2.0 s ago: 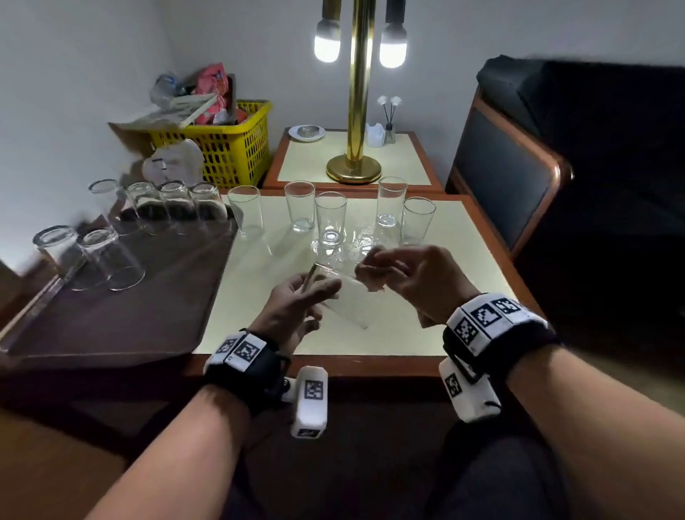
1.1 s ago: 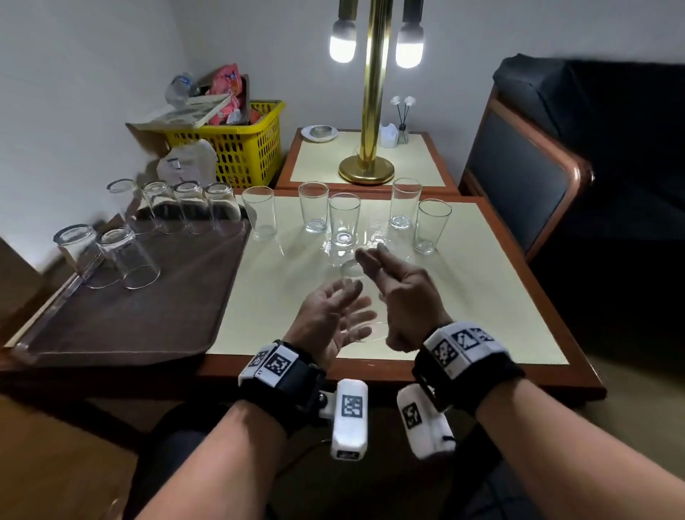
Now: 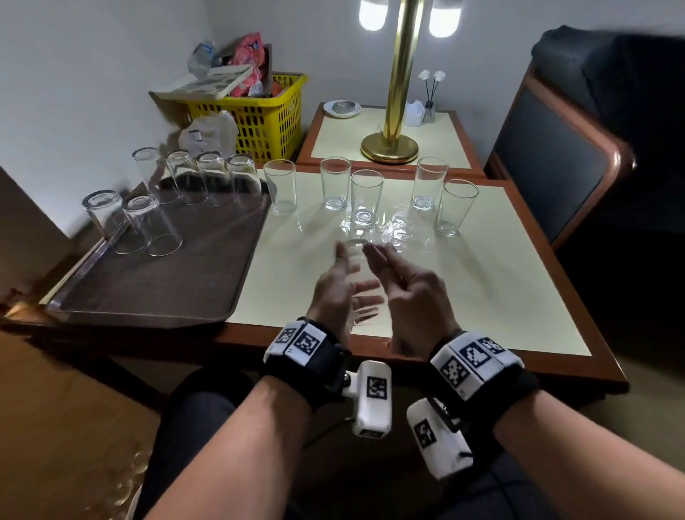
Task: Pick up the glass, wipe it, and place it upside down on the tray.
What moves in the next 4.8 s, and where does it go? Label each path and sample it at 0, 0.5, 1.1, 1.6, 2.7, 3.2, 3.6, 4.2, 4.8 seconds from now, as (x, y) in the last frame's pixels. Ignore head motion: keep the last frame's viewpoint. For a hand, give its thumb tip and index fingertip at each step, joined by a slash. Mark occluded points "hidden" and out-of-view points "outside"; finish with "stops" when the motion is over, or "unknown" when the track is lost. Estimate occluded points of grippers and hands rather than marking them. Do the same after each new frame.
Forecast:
clear drinking glass: (364, 281) (371, 283) (354, 280) (371, 290) (364, 310) (355, 312) (372, 323) (366, 314) (364, 298)
small brown wiping cloth: (376, 261) (389, 262) (373, 266) (387, 246) (379, 280) (370, 286) (384, 291) (379, 280) (376, 267)
left hand: (350, 241)/(372, 269) (361, 241)/(378, 274) (340, 236)/(363, 260) (372, 259)/(367, 273) (356, 272)/(369, 290) (345, 262)/(363, 286) (370, 285)/(378, 301) (357, 273)/(369, 296) (344, 263)/(362, 283)
right hand: (376, 257)/(374, 232) (392, 259)/(390, 241) (376, 267)/(375, 242) (383, 246)/(380, 228) (379, 275)/(377, 257) (377, 282)/(368, 267) (387, 288)/(379, 273) (379, 273)/(374, 259) (376, 269)/(371, 245)

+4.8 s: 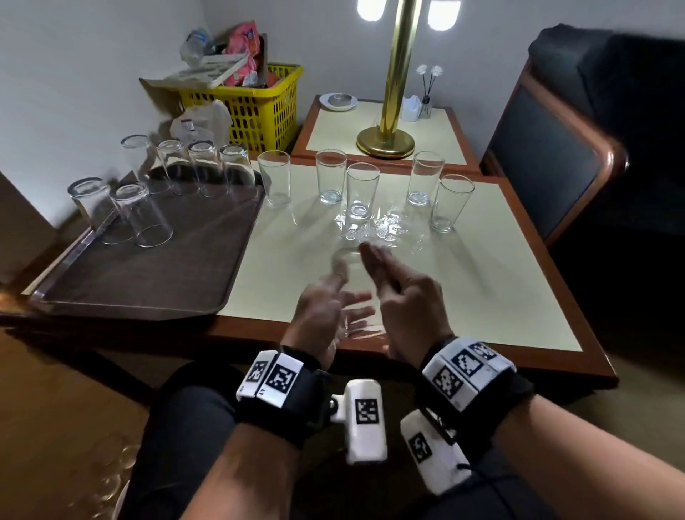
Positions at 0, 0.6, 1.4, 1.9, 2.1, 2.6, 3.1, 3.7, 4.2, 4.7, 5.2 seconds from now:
clear drinking glass: (359, 292) (349, 293) (325, 291) (343, 291) (330, 286) (329, 284) (348, 295) (347, 302) (323, 293) (345, 288) (341, 298)
small brown wiping cloth: (371, 261) (364, 264) (339, 271) (356, 247) (337, 257) (348, 256) (359, 250) (360, 258) (336, 278) (364, 250) (357, 259)
left hand: (339, 256)/(356, 277) (340, 256)/(352, 277) (313, 245)/(334, 266) (340, 257)/(342, 273) (312, 252)/(331, 276) (323, 245)/(335, 268) (344, 267)/(343, 274) (339, 267)/(346, 280) (306, 256)/(322, 276) (350, 256)/(341, 260) (335, 263)/(341, 277)
right hand: (371, 262)/(367, 238) (362, 261)/(359, 243) (346, 272)/(342, 247) (350, 245)/(346, 227) (339, 261)/(333, 237) (347, 260)/(343, 238) (355, 251)/(351, 233) (357, 250)/(352, 244) (340, 277)/(333, 261) (363, 250)/(355, 239) (357, 259)/(348, 246)

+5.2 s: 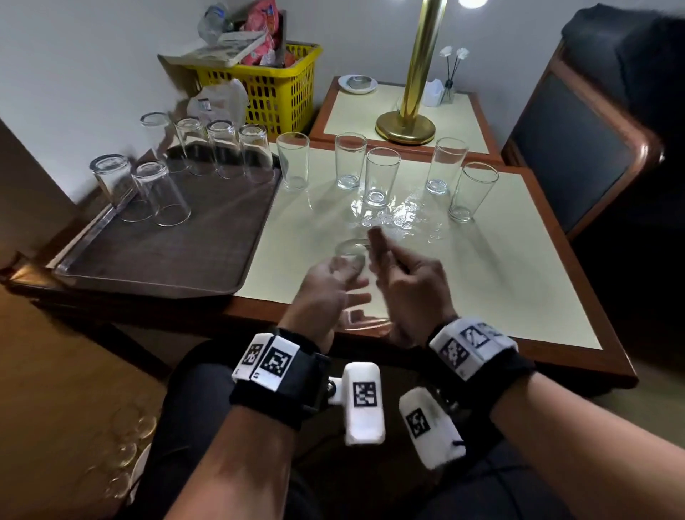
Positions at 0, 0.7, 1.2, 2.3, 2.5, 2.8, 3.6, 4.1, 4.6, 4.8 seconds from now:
clear drinking glass: (360, 284) (371, 279) (364, 294) (364, 281) (381, 288) (381, 276) (393, 292) (380, 292) (353, 280) (320, 271)
small brown wiping cloth: (378, 246) (391, 233) (376, 250) (378, 248) (381, 247) (386, 240) (396, 242) (403, 244) (399, 250) (388, 266)
left hand: (355, 248)/(360, 262) (364, 239)/(365, 258) (355, 251)/(363, 265) (395, 272)/(349, 234) (411, 276)/(370, 241) (411, 266)/(368, 230) (425, 275)/(384, 241) (414, 276)/(376, 244) (370, 248)/(343, 242) (299, 239)/(299, 252)
right hand: (378, 245)/(368, 232) (387, 230)/(382, 218) (376, 245)/(368, 232) (380, 244)/(364, 237) (382, 245)/(364, 237) (390, 237)/(374, 230) (397, 246)/(377, 241) (404, 246)/(384, 244) (393, 249)/(384, 242) (392, 266)/(389, 256)

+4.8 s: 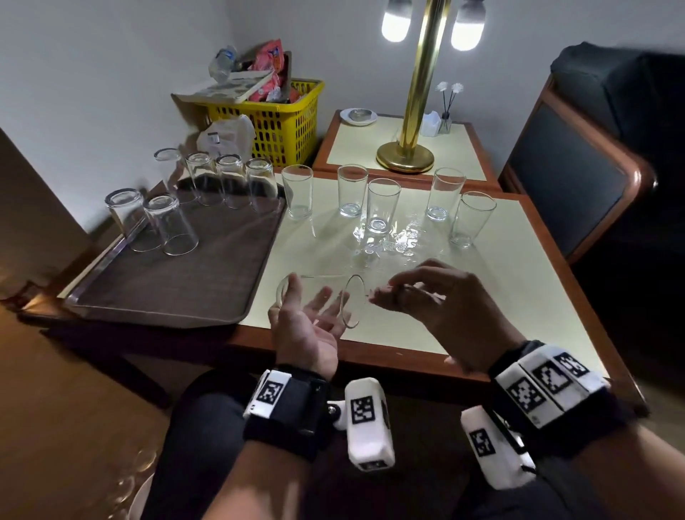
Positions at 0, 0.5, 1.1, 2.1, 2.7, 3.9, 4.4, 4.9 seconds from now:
clear drinking glass: (323, 301) (339, 304) (354, 289) (333, 289) (339, 274) (344, 285) stops
small brown wiping cloth: (390, 297) (340, 313) (356, 304) (341, 292) (343, 292) (347, 293) (341, 301) (349, 297)
left hand: (303, 270)/(302, 282) (319, 267)/(315, 285) (345, 253)/(328, 263) (325, 251)/(306, 252) (330, 251)/(307, 241) (339, 254)/(317, 260) (343, 264)/(315, 264) (339, 250)/(318, 260)
right hand: (394, 297)/(391, 287) (344, 368)/(321, 304) (353, 346)/(329, 279) (360, 322)/(297, 279) (340, 338)/(312, 270) (369, 325)/(300, 280) (356, 338)/(306, 287) (361, 334)/(317, 269)

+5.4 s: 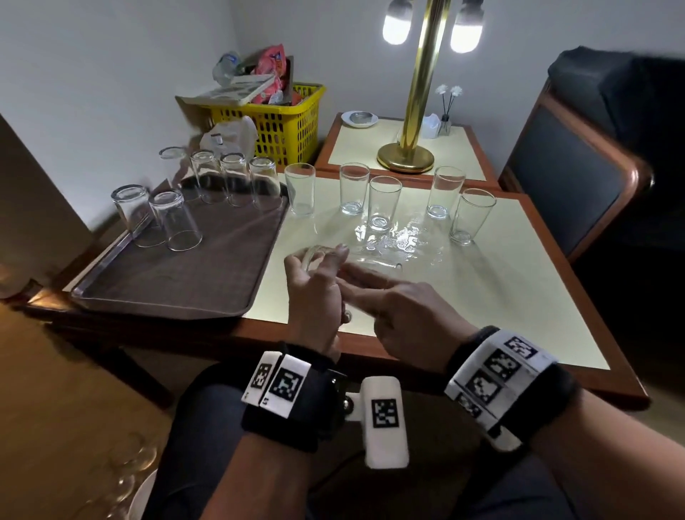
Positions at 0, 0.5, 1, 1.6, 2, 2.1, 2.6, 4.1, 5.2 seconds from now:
clear drinking glass: (352, 278) (350, 270) (352, 276) (354, 271) (355, 266) (354, 269) (342, 265) (215, 244) (211, 223)
small brown wiping cloth: (354, 281) (356, 288) (351, 279) (356, 282) (351, 273) (350, 269) (342, 276) (381, 300) (416, 289)
left hand: (344, 242)/(324, 250) (349, 253)/(326, 246) (338, 243)/(329, 255) (343, 235)/(329, 249) (337, 236)/(330, 248) (334, 238)/(331, 253) (330, 235)/(318, 241) (207, 230)/(206, 205) (353, 203)/(344, 197)
right hand: (379, 316)/(317, 273) (345, 326)/(319, 266) (368, 302)/(335, 232) (361, 317)/(333, 252) (367, 310)/(326, 251) (370, 298)/(330, 235) (344, 312)/(312, 251) (400, 329)/(367, 301) (451, 314)/(417, 291)

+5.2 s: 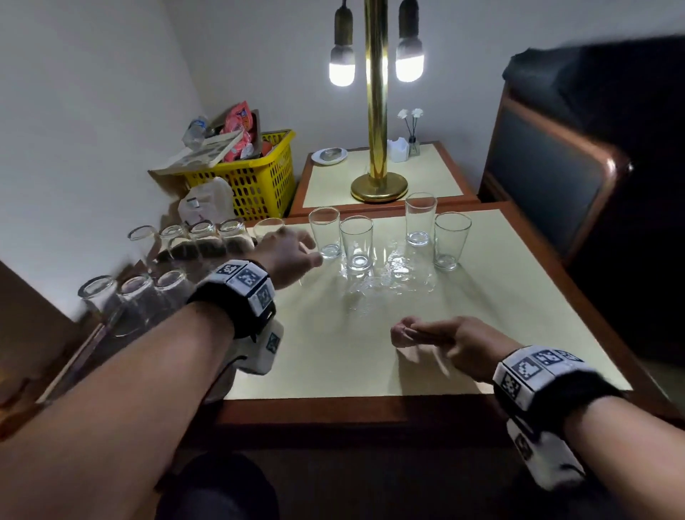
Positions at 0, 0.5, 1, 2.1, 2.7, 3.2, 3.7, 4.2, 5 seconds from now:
clear drinking glass: (449, 240) (449, 240) (444, 237) (358, 339) (363, 347) (331, 337) (367, 348) (362, 356) (345, 357)
small brown wiping cloth: (405, 332) (530, 319) (532, 318) (368, 307) (364, 328) (354, 330) (383, 307) (375, 323) (353, 350)
left hand: (319, 258)/(311, 251) (460, 246)/(430, 233) (466, 232)/(436, 225) (338, 309)/(361, 317) (347, 316)/(368, 331) (327, 299)/(345, 314) (367, 320)/(366, 325) (355, 320)/(367, 338) (325, 324)/(352, 338)
right hand: (447, 354)/(406, 334) (548, 347)/(535, 308) (538, 346)/(535, 319) (367, 306)/(357, 289) (366, 327)/(359, 301) (358, 333)/(349, 306) (373, 309)/(367, 289) (369, 316)/(363, 299) (360, 353)/(351, 325)

